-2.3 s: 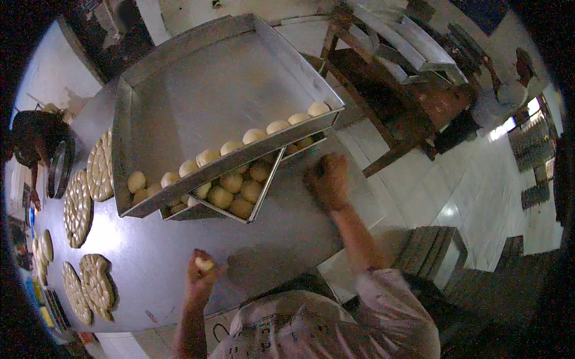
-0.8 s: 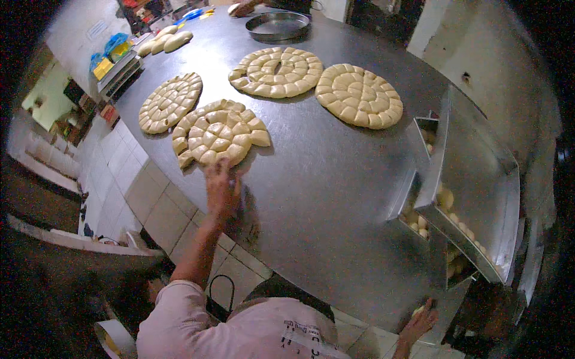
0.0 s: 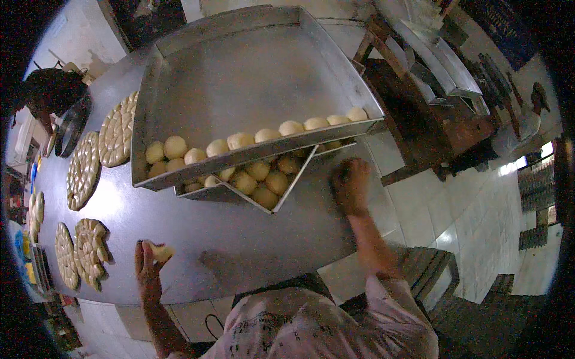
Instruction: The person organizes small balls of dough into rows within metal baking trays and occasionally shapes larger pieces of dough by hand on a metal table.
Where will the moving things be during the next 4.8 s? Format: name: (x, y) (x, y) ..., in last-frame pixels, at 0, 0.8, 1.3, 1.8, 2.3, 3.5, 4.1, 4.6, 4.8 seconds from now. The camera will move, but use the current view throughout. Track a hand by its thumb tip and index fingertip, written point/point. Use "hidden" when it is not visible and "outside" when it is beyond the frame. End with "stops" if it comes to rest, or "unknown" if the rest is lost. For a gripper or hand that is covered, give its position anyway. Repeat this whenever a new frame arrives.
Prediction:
small dough ball: hidden (343, 59) (186, 145) stops
small dough ball: (161, 254) (159, 262) (256, 258) (327, 220) hidden (209, 138) stops
small dough ball: hidden hidden hidden hidden (165, 249) (335, 218) (335, 213) (396, 134) (242, 114)
small dough ball: hidden hidden hidden hidden hidden hidden (139, 259) (161, 262) (170, 261)
left hand: (148, 249)/(150, 246) (166, 255)/(159, 261) (178, 270)/(184, 263) (114, 255)/(106, 248) (170, 241)/(168, 247) (108, 248)/(97, 242) (131, 254)/(133, 251) (167, 255)/(161, 267) (177, 254)/(172, 257)
right hand: (331, 182)/(337, 178) (324, 85)/(330, 66) (243, 260)/(241, 248) (315, 214)/(323, 202) (332, 194)/(333, 181) (314, 221)/(320, 207) (320, 212)/(325, 189) (392, 135)/(392, 117) (313, 75)/(308, 56)

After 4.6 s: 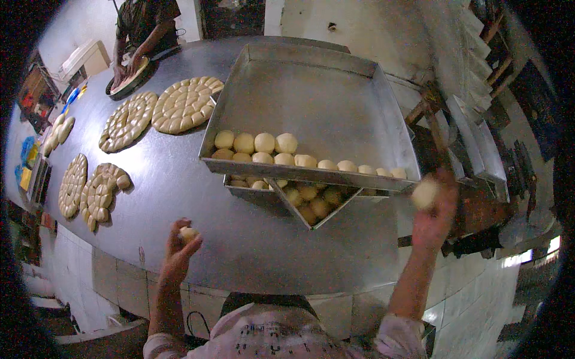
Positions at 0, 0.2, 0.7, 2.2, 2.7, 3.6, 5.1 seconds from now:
small dough ball: (425, 194) (321, 139) (285, 154) stops
small dough ball: (187, 234) (196, 236) (324, 278) (354, 133) (304, 158) stops
small dough ball: hidden hidden hidden (226, 236) (342, 273) hidden hidden
small dough ball: hidden hidden hidden hidden hidden (159, 229) (348, 261)
left hand: (197, 230)/(185, 238) (206, 233)/(199, 234) (164, 226)/(164, 216) (243, 242)/(236, 237) (160, 238)/(158, 226) (144, 223)/(151, 222) (99, 231)/(95, 233)
right hand: (423, 193)/(427, 179) (387, 132)/(388, 117) (306, 272)/(306, 262) (411, 138)/(409, 132) (315, 277)/(317, 264) (357, 231)/(366, 226) (347, 254)/(354, 244)

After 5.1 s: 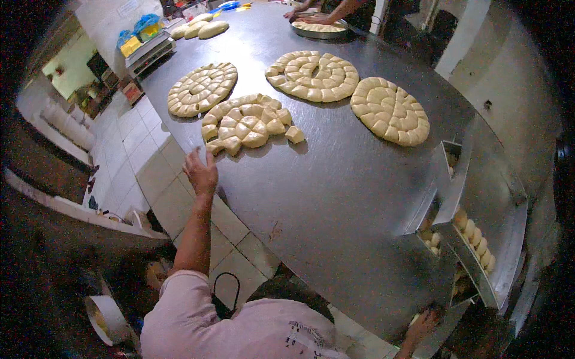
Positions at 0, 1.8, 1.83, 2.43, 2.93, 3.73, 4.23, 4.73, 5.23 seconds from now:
small dough ball: (416, 319) (480, 257) stops
small dough ball: hidden (397, 267) (397, 273) hidden hidden (486, 263) stops
small dough ball: hidden (356, 242) (358, 249) (323, 221) (355, 244) (368, 268) (394, 294) (412, 312) (465, 309)
small dough ball: hidden hidden hidden hidden hidden hidden (223, 146) (275, 181) (343, 225)
left hand: (216, 156)/(206, 154) (377, 260)/(383, 250) (379, 264)/(385, 254) (344, 234)/(340, 230) (373, 264)/(373, 256) (382, 279)/(378, 268) (253, 162)/(248, 150) (245, 144)/(242, 132) (353, 227)/(347, 225)
right hand: (423, 314)/(432, 309) (474, 283)/(478, 272) (453, 289)/(459, 277) (403, 289)/(416, 288) (431, 305)/(438, 304) (473, 282)/(474, 273) (401, 292)/(411, 287) (410, 305)/(421, 303) (473, 314)/(478, 306)

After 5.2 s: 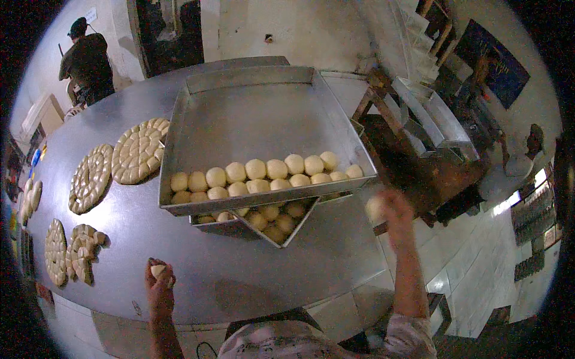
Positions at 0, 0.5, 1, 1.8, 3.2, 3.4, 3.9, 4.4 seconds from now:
small dough ball: (376, 208) (344, 163) stops
small dough ball: (158, 270) (249, 273) (282, 268) (319, 260) (180, 165) stops
small dough ball: (101, 239) (101, 239) (103, 236) (150, 263) (342, 252) (342, 249) (343, 242) hidden
small dough ball: hidden hidden hidden hidden (87, 274) (97, 279) (127, 291) (175, 269)
small dough ball: hidden hidden hidden hidden hidden hidden (120, 278) (155, 267)
left hand: (165, 265)/(162, 267) (245, 282)/(251, 271) (106, 244)/(98, 234) (159, 252)/(154, 260) (92, 285)/(90, 287) (86, 263)/(87, 273) (117, 279)/(119, 276) (163, 270)/(153, 257)
right hand: (383, 208)/(381, 195) (319, 232)/(316, 214) (310, 250)/(317, 241) (315, 258)/(319, 247) (340, 243)/(346, 233) (324, 247)/(331, 238) (330, 248)/(337, 240) (329, 248)/(334, 236)

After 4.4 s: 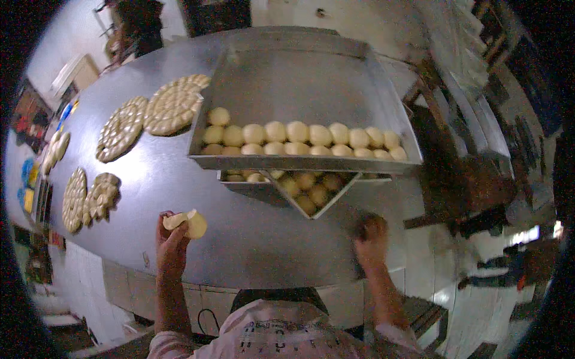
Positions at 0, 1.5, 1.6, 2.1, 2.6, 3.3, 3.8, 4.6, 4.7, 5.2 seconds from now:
small dough ball: (195, 225) (373, 232) (375, 234) (387, 240) (253, 114) (253, 114) (255, 119) hidden hidden hidden
small dough ball: (173, 221) (194, 230) (230, 234) (187, 241) (179, 225) hidden hidden (399, 224) (421, 140) (373, 129)
left hand: (181, 224)/(173, 210) (212, 230)/(202, 227) (237, 242)/(230, 235) (204, 238)/(190, 240) (176, 222)/(175, 216) (219, 98)/(214, 95) (253, 111)/(259, 104) (259, 127)/(252, 118) (254, 127)/(248, 120) (131, 199)/(132, 198)
right hand: (358, 226)/(365, 214) (363, 222)/(373, 216) (358, 212)/(369, 207) (379, 240)/(385, 231) (264, 105)/(263, 95) (363, 228)/(370, 220) (354, 238)/(362, 232) (409, 220)/(406, 208) (443, 141)/(444, 125) (218, 253)/(208, 232)

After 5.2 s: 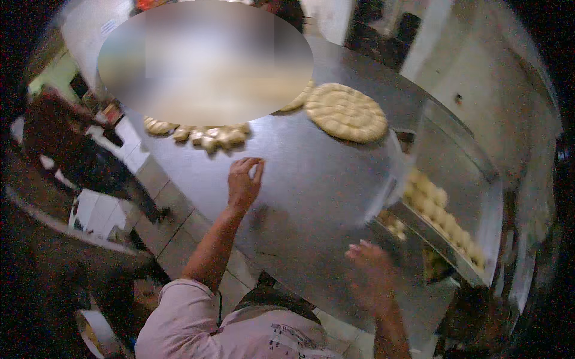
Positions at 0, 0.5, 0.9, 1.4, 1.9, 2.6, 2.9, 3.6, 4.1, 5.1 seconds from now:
small dough ball: (480, 237) (458, 212) (436, 190) stops
small dough ball: hidden hidden (270, 207) hidden hidden hidden (504, 246) (443, 196) stops
small dough ball: hidden hidden (262, 203) (331, 229) (332, 249) (360, 263) (323, 245) (392, 322) (417, 290) (458, 208)
small dough lump: hidden hidden (255, 201) (324, 226) (329, 242) (346, 261) (310, 241) (305, 227) (346, 264) (356, 270)
left hand: (261, 164)/(260, 163) (223, 138)/(211, 136) (261, 201)/(263, 190) (325, 231)/(331, 218) (329, 250)/(336, 234) (347, 267)/(355, 257) (313, 250)/(319, 239) (304, 230)/(309, 224) (347, 274)/(349, 263) (356, 267)/(355, 260)
right hand: (350, 272)/(355, 251) (329, 273)/(338, 253) (325, 252)/(335, 234) (395, 321)/(404, 315) (421, 288)/(427, 290) (417, 310)/(426, 306) (500, 251)/(508, 247) (394, 318)/(401, 309) (422, 305)/(430, 302) (478, 206)/(476, 201)

